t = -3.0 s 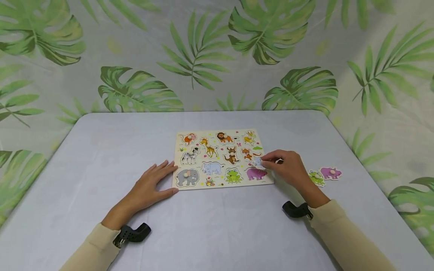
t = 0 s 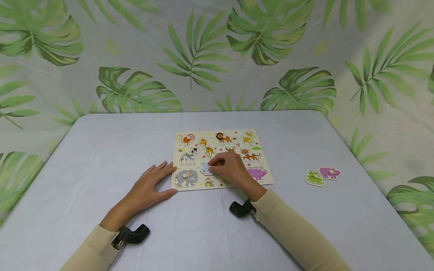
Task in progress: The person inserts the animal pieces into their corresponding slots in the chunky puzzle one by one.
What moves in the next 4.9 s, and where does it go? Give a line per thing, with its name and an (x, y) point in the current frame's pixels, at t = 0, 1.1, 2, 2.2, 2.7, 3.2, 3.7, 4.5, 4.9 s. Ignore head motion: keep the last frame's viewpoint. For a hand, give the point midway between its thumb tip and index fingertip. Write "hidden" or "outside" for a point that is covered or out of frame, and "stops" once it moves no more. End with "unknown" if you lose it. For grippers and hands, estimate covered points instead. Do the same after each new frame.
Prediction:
right hand: (212, 167) (212, 168) (227, 162) (234, 162) (253, 165) (271, 166) (287, 168) (312, 169) (314, 174)

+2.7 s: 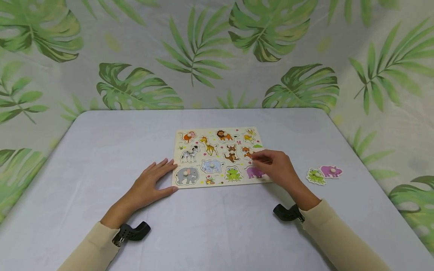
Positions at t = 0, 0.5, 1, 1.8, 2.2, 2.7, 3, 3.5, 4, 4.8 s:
green frog puzzle piece: (315, 176) (315, 176) (315, 176) (315, 176) (315, 176) (315, 176) (315, 177) (314, 176) (311, 175) (299, 174)
right hand: (255, 160) (273, 161) (289, 164) (314, 164) (316, 169) (316, 172) (316, 173) (316, 172) (313, 171) (301, 171)

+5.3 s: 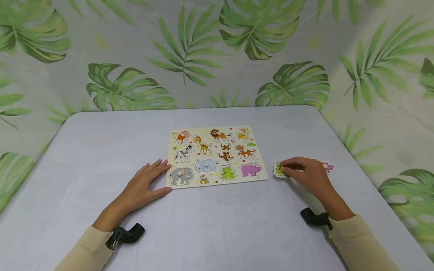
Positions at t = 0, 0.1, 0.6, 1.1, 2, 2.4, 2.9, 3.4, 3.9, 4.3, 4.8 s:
green frog puzzle piece: (280, 170) (277, 170) (262, 171) (248, 171) (230, 169) (229, 168) (226, 171) stops
right hand: (283, 167) (280, 167) (264, 168) (250, 168) (234, 165) (232, 165) (229, 169) stops

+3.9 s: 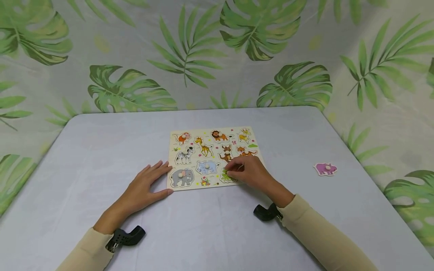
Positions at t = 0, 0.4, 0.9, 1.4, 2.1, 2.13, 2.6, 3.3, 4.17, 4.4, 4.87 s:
right hand: (229, 172) (229, 172) (229, 172) (237, 166) (260, 164) (261, 164) (278, 162) (302, 158) (323, 158) (326, 160) (327, 162)

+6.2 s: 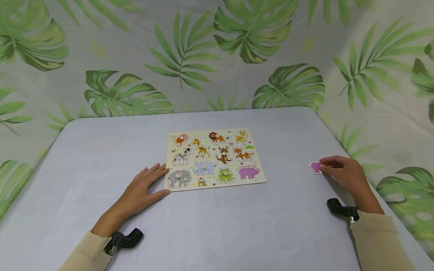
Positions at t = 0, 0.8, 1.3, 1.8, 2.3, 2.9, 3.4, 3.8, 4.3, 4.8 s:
purple hippo puzzle piece: (317, 168) (305, 165) (292, 163) (280, 163) (266, 162) (256, 163) (249, 170) (246, 172) stops
right hand: (321, 163) (310, 161) (296, 160) (284, 161) (270, 160) (259, 161) (252, 167) (249, 169) stops

